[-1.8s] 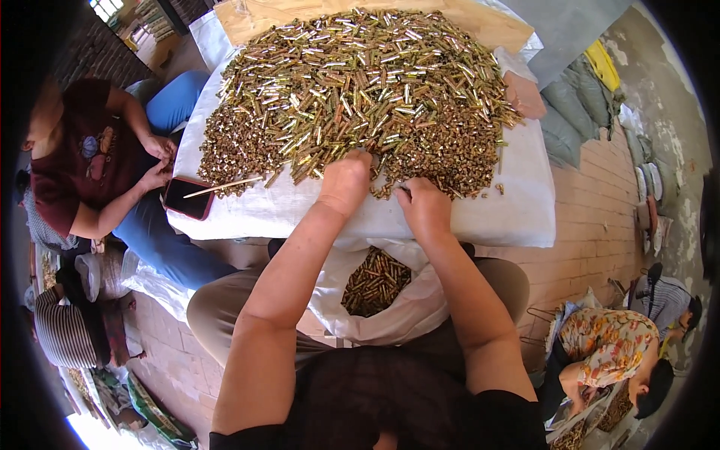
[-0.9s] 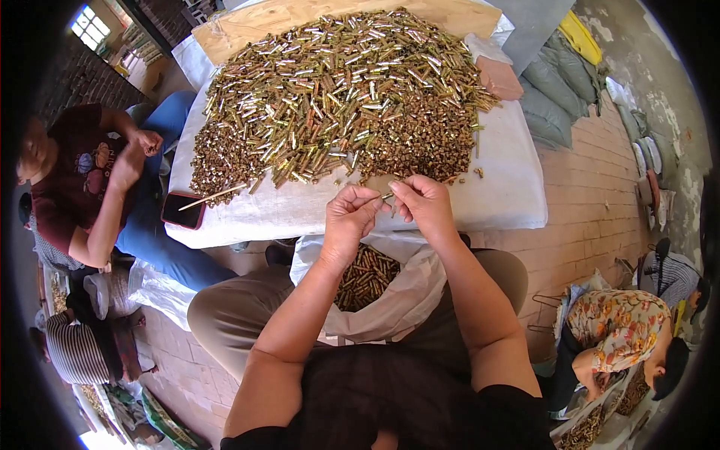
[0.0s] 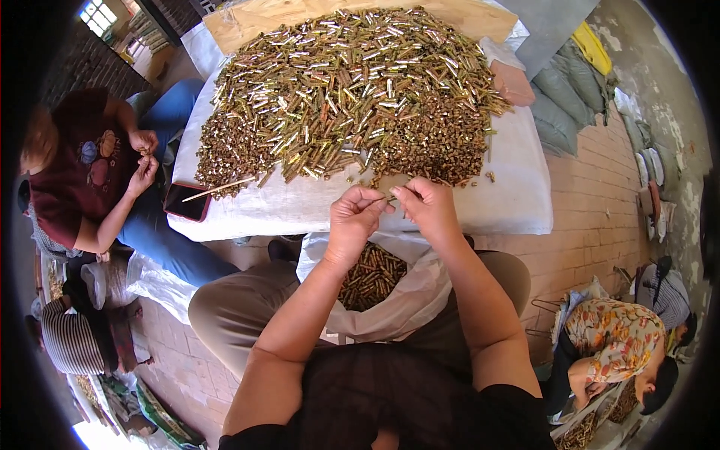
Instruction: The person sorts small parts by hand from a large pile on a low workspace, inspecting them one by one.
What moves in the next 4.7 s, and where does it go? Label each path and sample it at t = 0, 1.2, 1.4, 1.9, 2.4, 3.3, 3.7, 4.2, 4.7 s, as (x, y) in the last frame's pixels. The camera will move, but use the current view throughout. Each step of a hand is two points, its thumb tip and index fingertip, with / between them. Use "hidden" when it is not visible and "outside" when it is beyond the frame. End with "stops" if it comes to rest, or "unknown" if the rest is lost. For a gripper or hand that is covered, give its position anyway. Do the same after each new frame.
thin metal pin tool: hidden (384, 186) hidden hidden hidden hidden hidden (404, 208) hidden
brass anchor sleeve: hidden hidden (340, 168) (374, 190) (386, 193) (371, 206) hidden hidden hidden
brass anchor sleeve: hidden hidden hidden hidden hidden hidden hidden (362, 171) (392, 195)
left hand: (382, 202)/(382, 199) (334, 173)/(333, 168) (336, 173)/(336, 170) (366, 194)/(366, 188) (379, 195)/(381, 192) (371, 205)/(371, 211) (345, 169)/(345, 163) (357, 180)/(354, 176) (384, 199)/(385, 192)
right hand: (395, 191)/(402, 202) (379, 189)/(393, 187) (381, 186)/(391, 185) (386, 181)/(382, 187) (396, 181)/(395, 190) (378, 204)/(390, 211) (379, 197)/(388, 192) (393, 179)/(391, 177) (401, 184)/(400, 192)

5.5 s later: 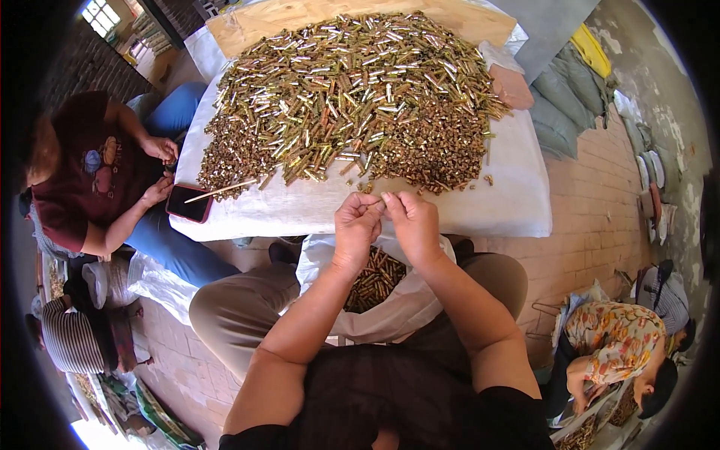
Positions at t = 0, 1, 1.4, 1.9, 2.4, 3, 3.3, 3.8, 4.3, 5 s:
thin metal pin tool: hidden (390, 183) (396, 193) (404, 210) hidden hidden hidden hidden (392, 183) hidden
brass anchor sleeve: hidden (353, 173) (380, 196) (388, 200) (391, 202) (384, 207) hidden hidden hidden hidden
brass anchor sleeve: hidden hidden hidden hidden hidden hidden hidden hidden (342, 185) (390, 201)
left hand: (379, 203)/(379, 204) (349, 182)/(345, 180) (372, 195)/(373, 191) (391, 203)/(392, 199) (390, 205)/(391, 200) (388, 210)/(390, 211) (382, 225)/(383, 226) (338, 186)/(337, 171) (341, 190)/(337, 184) (387, 209)/(386, 208)
right hand: (386, 197)/(394, 209) (387, 186)/(393, 183) (395, 188)/(389, 190) (410, 184)/(406, 193) (399, 189)/(398, 200) (389, 201)/(399, 208) (383, 202)/(393, 206) (381, 196)/(388, 189) (387, 186)/(390, 185) (398, 188)/(400, 199)

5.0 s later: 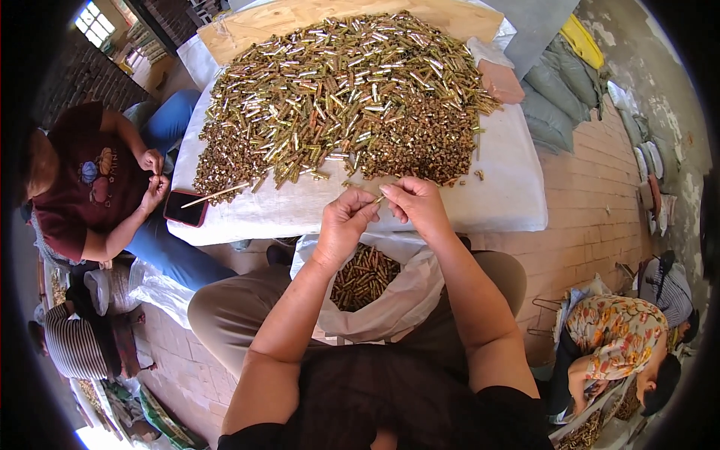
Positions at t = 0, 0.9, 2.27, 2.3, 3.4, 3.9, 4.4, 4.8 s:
thin metal pin tool: hidden hidden hidden hidden (352, 186) (372, 176) hidden hidden
brass anchor sleeve: hidden hidden hidden hidden hidden hidden (361, 190) (378, 198)
left hand: (375, 208)/(374, 207) (355, 216)/(355, 217) (371, 209)/(371, 205) (372, 209)/(372, 206) (335, 205)/(334, 200) (319, 177)/(315, 173) (356, 196)/(352, 194) (374, 204)/(372, 203)
right hand: (386, 186)/(388, 197) (355, 205)/(369, 214) (381, 190)/(383, 200) (381, 191)/(383, 201) (347, 191)/(362, 191) (367, 185)/(369, 181) (382, 179)/(379, 185) (386, 184)/(385, 192)

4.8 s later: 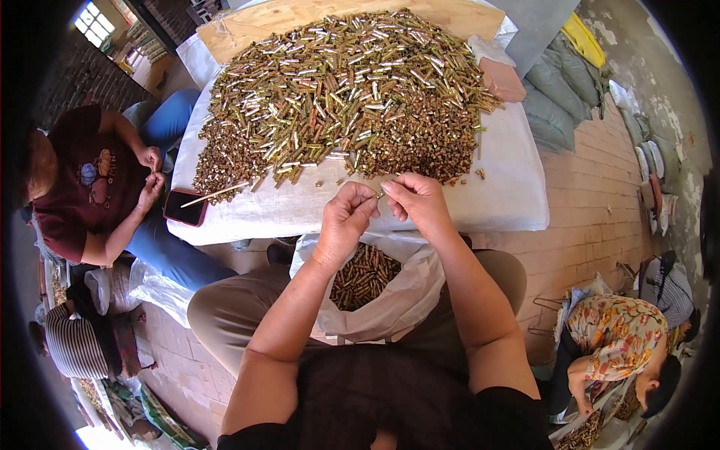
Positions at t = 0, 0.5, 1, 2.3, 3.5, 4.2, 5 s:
brass anchor sleeve: hidden hidden hidden (345, 169) (377, 202) (373, 209) hidden
left hand: (374, 203)/(372, 202) (368, 209)/(366, 209) (361, 208)/(361, 207) (344, 174)/(341, 168) (380, 211)/(379, 208) (374, 216)/(376, 213) (329, 176)/(331, 168)
right hand: (386, 184)/(384, 191) (377, 192)/(387, 205) (377, 183)/(385, 185) (389, 182)/(394, 187) (382, 187)/(384, 198) (375, 200)/(394, 208) (368, 187)/(379, 184)

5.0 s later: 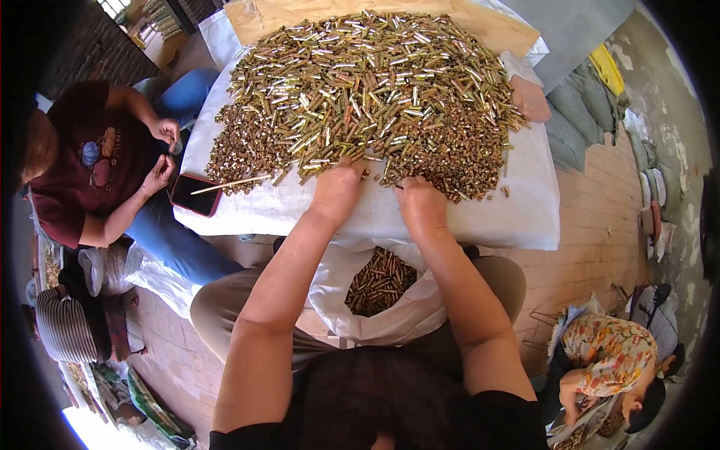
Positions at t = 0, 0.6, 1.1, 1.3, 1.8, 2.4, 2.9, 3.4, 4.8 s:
brass anchor sleeve: hidden hidden hidden hidden hidden hidden hidden (380, 171) (394, 205)
left hand: (357, 177)/(359, 169) (396, 204)/(395, 198) (404, 203)/(404, 201) (403, 205)/(404, 205) (397, 206)/(396, 208) (389, 220)/(385, 220) (361, 167)/(356, 163) (378, 179)/(373, 177) (393, 209)/(396, 210)
right hand: (395, 191)/(406, 190) (418, 191)/(415, 198) (422, 193)/(424, 209) (421, 191)/(422, 207) (407, 193)/(423, 212) (393, 194)/(407, 200) (393, 198)/(406, 193) (409, 186)/(408, 186) (400, 198)/(408, 209)

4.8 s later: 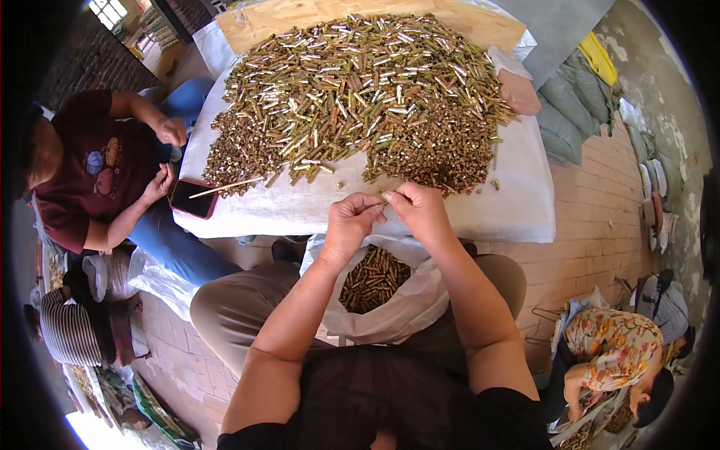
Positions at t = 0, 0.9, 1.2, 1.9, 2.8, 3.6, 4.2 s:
brass anchor sleeve: hidden hidden (354, 189) (380, 205) hidden hidden hidden
left hand: (380, 206)/(383, 206) (326, 172)/(328, 168) (353, 193)/(351, 192) (378, 211)/(377, 206) (368, 210)/(366, 212) (347, 215)/(342, 208) (336, 195)/(329, 195)
right hand: (387, 195)/(396, 205) (378, 191)/(394, 190) (386, 197)/(397, 192) (389, 193)/(393, 205) (367, 202)/(382, 210) (376, 191)/(379, 183) (377, 193)/(385, 185)

